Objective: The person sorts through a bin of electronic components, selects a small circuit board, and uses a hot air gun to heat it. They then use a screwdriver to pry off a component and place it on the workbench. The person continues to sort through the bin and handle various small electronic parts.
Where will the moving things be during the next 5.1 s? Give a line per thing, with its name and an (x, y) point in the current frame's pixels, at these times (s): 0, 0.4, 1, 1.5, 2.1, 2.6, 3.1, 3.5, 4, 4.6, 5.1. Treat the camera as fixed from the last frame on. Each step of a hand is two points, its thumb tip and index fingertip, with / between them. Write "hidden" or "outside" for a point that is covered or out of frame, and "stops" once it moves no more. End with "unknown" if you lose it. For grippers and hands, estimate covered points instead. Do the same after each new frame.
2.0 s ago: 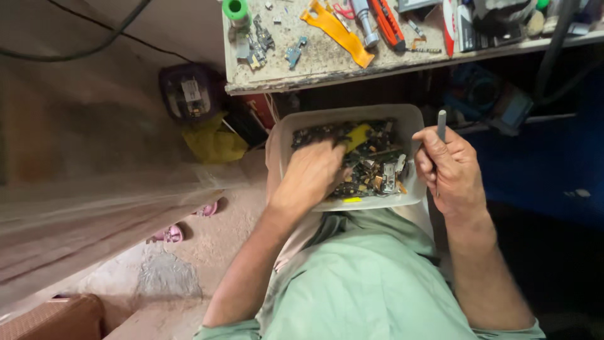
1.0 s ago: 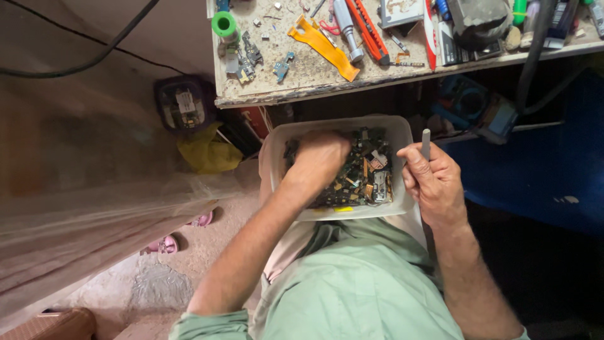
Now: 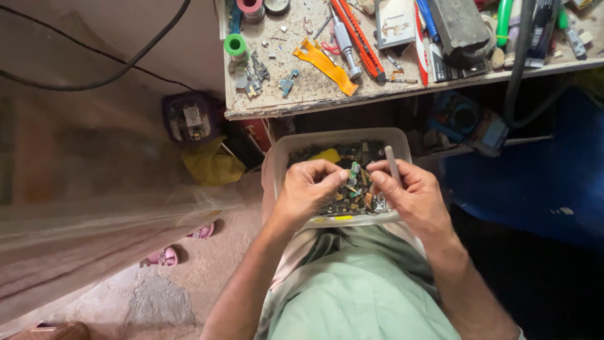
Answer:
metal tweezers: (394, 168) (387, 166) (383, 164) (381, 166) (389, 175) (396, 172) (413, 159) (437, 85) (420, 98) (379, 174) (378, 181)
small green circuit board: (353, 175) (356, 184) (357, 184) (356, 185) (353, 186) (345, 182) (340, 178) (339, 179) (335, 180) (345, 181) (345, 190)
left hand: (345, 175)/(344, 181) (350, 183)/(348, 188) (346, 182)/(350, 189) (346, 186)/(350, 189) (338, 201)/(343, 180) (336, 191)/(333, 179) (336, 187)/(334, 190) (333, 187)/(332, 191) (324, 184)/(330, 194) (331, 182)/(344, 190) (335, 193)/(342, 184)
right hand: (377, 177)/(371, 170) (368, 179)/(363, 175) (369, 178)/(364, 177) (368, 179)/(362, 181) (368, 184)/(365, 183) (376, 189)/(377, 185) (390, 171)/(385, 162) (412, 87)/(414, 80) (392, 100)/(398, 98) (355, 185)/(352, 177) (355, 191)/(351, 179)

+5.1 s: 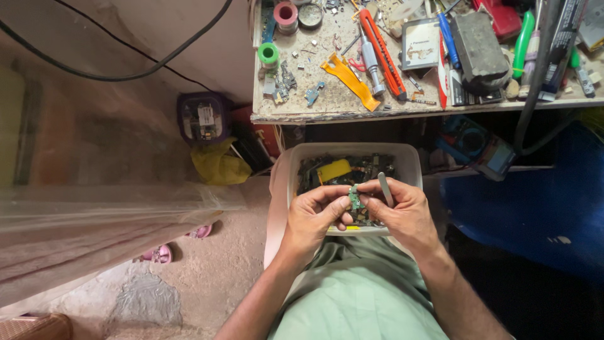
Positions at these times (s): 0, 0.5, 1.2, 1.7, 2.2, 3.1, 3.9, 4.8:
metal tweezers: (387, 192) (387, 192) (387, 191) (427, 174) (435, 171) (436, 177) (402, 184) (430, 179)
left hand: (345, 200)/(353, 192) (346, 199)/(353, 191) (343, 200)/(348, 191) (339, 200)/(333, 178) (344, 209)/(339, 180) (360, 174)/(348, 170) (360, 173)/(357, 185) (334, 202)/(326, 201)
right hand: (364, 200)/(361, 188) (365, 201)/(360, 189) (363, 201)/(362, 181) (404, 180)/(400, 170) (412, 177)/(408, 168) (410, 176)/(408, 169) (380, 192)/(375, 189) (406, 180)/(404, 173)

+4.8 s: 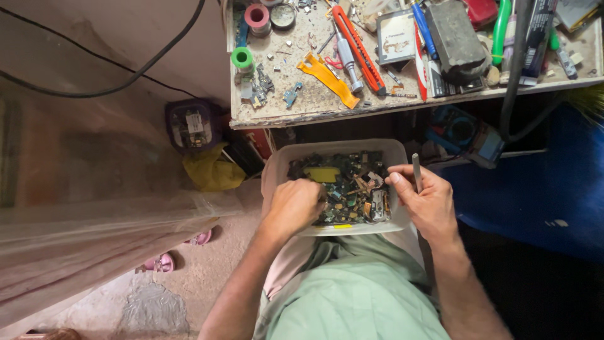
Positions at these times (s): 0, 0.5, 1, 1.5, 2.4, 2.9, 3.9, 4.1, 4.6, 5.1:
metal tweezers: (417, 175) (420, 175) (418, 178) (412, 179) (423, 178) (423, 179) (417, 182) (398, 192) (424, 188) (419, 215)
translucent plastic parts bin: (341, 187) (341, 187) (341, 187) (341, 187) (341, 187) (341, 187) (341, 187) (341, 187) (342, 190) (344, 203)
left hand: (324, 203)/(316, 202) (347, 164)/(344, 163) (350, 178)/(344, 172) (343, 184)/(336, 191) (348, 180)/(348, 180) (323, 203)/(321, 205) (345, 184)/(349, 175) (345, 189)/(350, 182) (332, 194)/(331, 185) (336, 233)/(326, 226)
right hand: (394, 177)/(391, 169) (394, 175)/(392, 168) (394, 177)/(394, 170) (389, 179)/(389, 171) (396, 176)/(395, 169) (397, 178)/(394, 171) (390, 180)/(391, 171) (377, 192)/(376, 174) (398, 182)/(402, 170) (402, 200)/(407, 193)

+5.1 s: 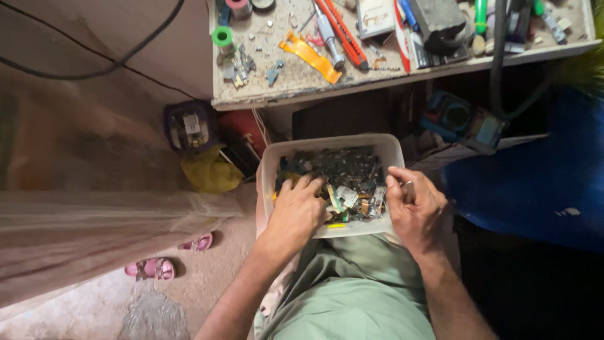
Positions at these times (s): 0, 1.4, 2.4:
metal tweezers: (409, 192) (404, 187) (365, 170)
circuit board with silver shielding: (347, 196) (339, 185) (337, 184)
left hand: (328, 219)/(318, 213) (325, 176)/(330, 171) (328, 171)/(335, 169)
right hand: (391, 178)/(395, 170) (385, 174)/(390, 165) (348, 176)/(349, 161)

